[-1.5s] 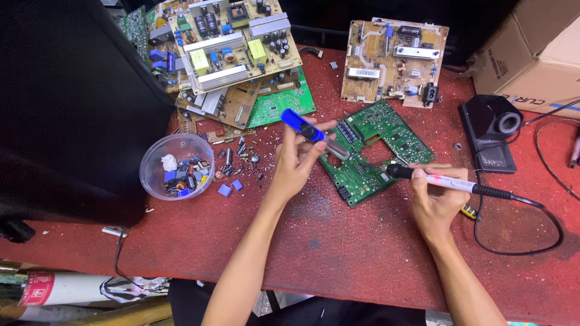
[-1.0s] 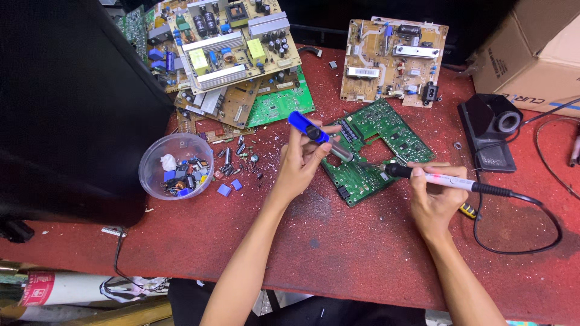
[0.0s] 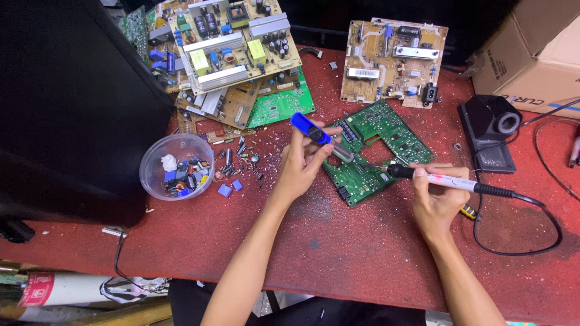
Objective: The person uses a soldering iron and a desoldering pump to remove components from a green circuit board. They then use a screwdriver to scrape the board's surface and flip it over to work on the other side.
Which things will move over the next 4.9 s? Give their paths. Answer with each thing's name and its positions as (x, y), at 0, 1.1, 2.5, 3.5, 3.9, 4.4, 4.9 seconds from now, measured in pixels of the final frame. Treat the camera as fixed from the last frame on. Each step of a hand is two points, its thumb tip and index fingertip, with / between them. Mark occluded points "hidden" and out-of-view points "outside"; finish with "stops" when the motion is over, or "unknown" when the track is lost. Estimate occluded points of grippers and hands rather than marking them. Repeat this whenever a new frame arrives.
white and black soldering iron: (442, 180) (483, 177) (539, 143) stops
blue and silver desoldering pump: (324, 139) (340, 143) (275, 151) stops
screwdriver with yellow and black handle: (465, 209) (465, 209) (450, 184) (389, 188) (389, 186) (390, 178) (379, 175)
left hand: (332, 145)/(325, 127) (350, 153)/(348, 131) (325, 154)/(324, 137) (336, 175)/(326, 147) stops
right hand: (421, 166)/(434, 172) (466, 162)/(477, 169) (451, 194)/(454, 183) (393, 196)/(387, 190) (397, 194)/(389, 190) (402, 197)/(394, 186) (398, 194)/(388, 186)

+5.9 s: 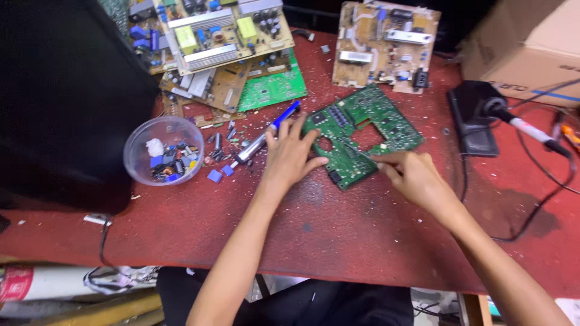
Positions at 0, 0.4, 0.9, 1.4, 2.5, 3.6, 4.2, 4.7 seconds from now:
green circuit board with cutouts: (361, 137) (362, 138) (374, 145) (361, 147) stops
screwdriver with yellow and black handle: (372, 158) (393, 161) (420, 144) (397, 164) (387, 174) (395, 190) (387, 181) (385, 182)
left hand: (326, 160)/(318, 133) (330, 163)/(319, 130) (342, 182)/(337, 168) (359, 201)/(360, 165) (353, 197)/(354, 165) (349, 197)/(351, 168) stops
right hand: (382, 167)/(374, 161) (390, 169)/(396, 158) (409, 152)/(416, 140) (410, 180)/(397, 169) (407, 195)/(391, 175) (405, 208)/(389, 190) (395, 196)/(385, 182) (396, 204)/(385, 190)

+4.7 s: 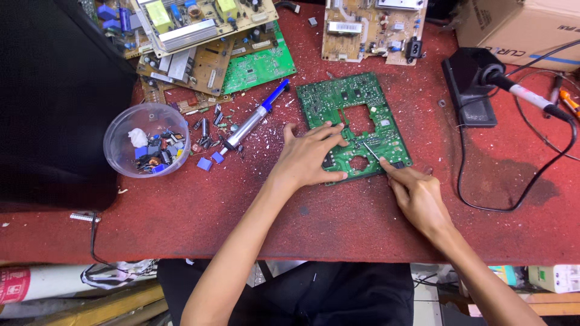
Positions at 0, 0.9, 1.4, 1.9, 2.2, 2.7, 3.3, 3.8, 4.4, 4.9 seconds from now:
green circuit board with cutouts: (353, 128) (351, 127) (351, 125) (351, 126) (350, 126) (350, 126) (352, 125) (351, 124) (355, 113) (370, 94)
screwdriver with yellow and black handle: (380, 160) (384, 155) (391, 146) (392, 156) (393, 155) (388, 155) (389, 155) (388, 156) (451, 158) (424, 165)
left hand: (344, 176)/(344, 148) (344, 176)/(343, 149) (347, 177)/(346, 142) (344, 176)/(344, 145) (344, 177)/(345, 145) (343, 178)/(345, 146) (346, 184)/(357, 163) (342, 186)/(347, 146) (340, 160)/(342, 142) (343, 115)/(335, 94)
right hand: (391, 181)/(379, 168) (402, 172)/(388, 162) (404, 166)/(394, 151) (406, 178)/(395, 156) (409, 176)/(393, 154) (411, 177)/(391, 153) (406, 174)/(391, 166) (407, 173)/(390, 162) (445, 175)/(447, 138) (430, 182)/(428, 164)

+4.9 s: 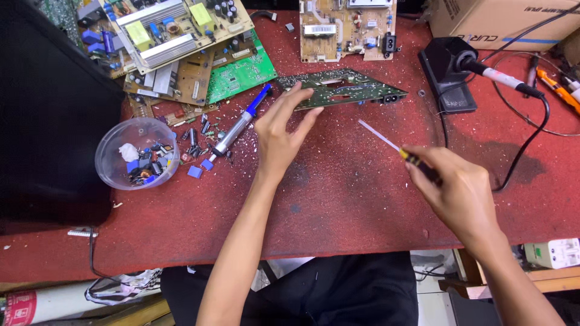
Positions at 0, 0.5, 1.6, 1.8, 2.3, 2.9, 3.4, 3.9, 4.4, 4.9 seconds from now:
screwdriver with yellow and black handle: (402, 152) (367, 132) (377, 134) (377, 130) (374, 131) (367, 140) (384, 141) (391, 126) (395, 136) (394, 143)
left hand: (319, 111)/(309, 92) (317, 113)/(310, 96) (318, 115)/(312, 108) (317, 115)/(311, 106) (324, 118)/(318, 109) (325, 119)/(320, 112) (326, 134)/(321, 127) (325, 127)/(321, 115) (325, 127)/(321, 113) (326, 139)/(322, 124)
right hand: (409, 168)/(406, 150) (375, 149)/(369, 140) (384, 152)/(377, 145) (386, 147)/(377, 139) (382, 150)/(374, 142) (373, 158)/(367, 148) (391, 158)/(383, 153) (394, 140)/(393, 137) (391, 143)/(389, 136) (404, 160)/(396, 152)

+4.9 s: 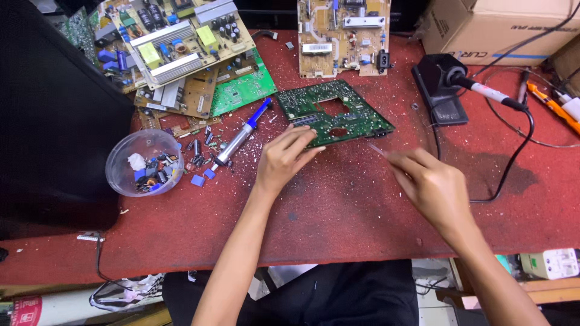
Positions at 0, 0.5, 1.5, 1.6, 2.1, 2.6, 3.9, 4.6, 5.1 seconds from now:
green circuit board with cutouts: (333, 112) (329, 120) (329, 117) (329, 117) (329, 119) (328, 118) (339, 53) (337, 61) (336, 67)
screwdriver with yellow and black handle: (385, 154) (409, 159) (371, 152) (370, 152) (367, 156) (366, 156) (363, 95) (356, 91) (355, 75)
left hand: (321, 150)/(317, 136) (321, 166)/(320, 145) (319, 165)/(321, 140) (319, 165)/(321, 141) (317, 168)/(320, 144) (316, 169)/(317, 146) (311, 65)/(312, 62) (315, 74)/(313, 65) (316, 78)/(315, 67)
right hand: (394, 170)/(387, 163) (413, 168)/(413, 157) (376, 165)/(374, 159) (375, 166)/(373, 160) (374, 171)/(372, 167) (371, 171)/(370, 166) (369, 109)/(363, 101) (361, 104)/(364, 94) (368, 80)/(377, 80)

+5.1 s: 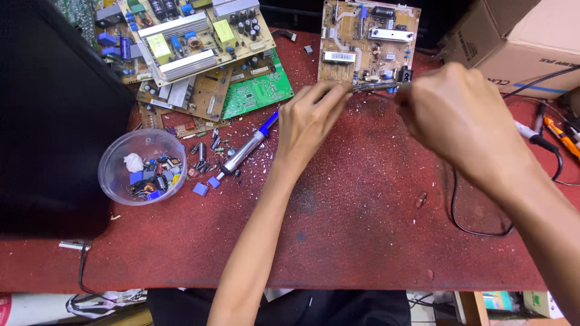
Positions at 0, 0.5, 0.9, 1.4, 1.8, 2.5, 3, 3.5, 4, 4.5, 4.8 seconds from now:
green circuit board with cutouts: (372, 87) (371, 90) (370, 94) (372, 96) (373, 93) (370, 96) stops
screwdriver with yellow and black handle: (391, 98) (384, 111) (394, 105) (392, 113) (393, 112) (391, 104) (389, 117) (394, 107) (381, 123) (392, 116) (390, 117)
left hand: (346, 96)/(348, 85) (349, 102)/(350, 89) (349, 105)/(352, 92) (350, 107)/(351, 95) (349, 102)/(350, 91) (351, 105)/(351, 95) (349, 108)/(351, 97) stops
right hand: (407, 106)/(415, 106) (405, 129)/(406, 126) (416, 113)/(411, 114) (414, 125)/(417, 126) (413, 128)/(417, 128) (409, 111)/(405, 107) (404, 129)/(408, 125) (405, 111)/(405, 109) (390, 131)/(396, 135) (415, 134)/(412, 131) (411, 134)/(408, 129)

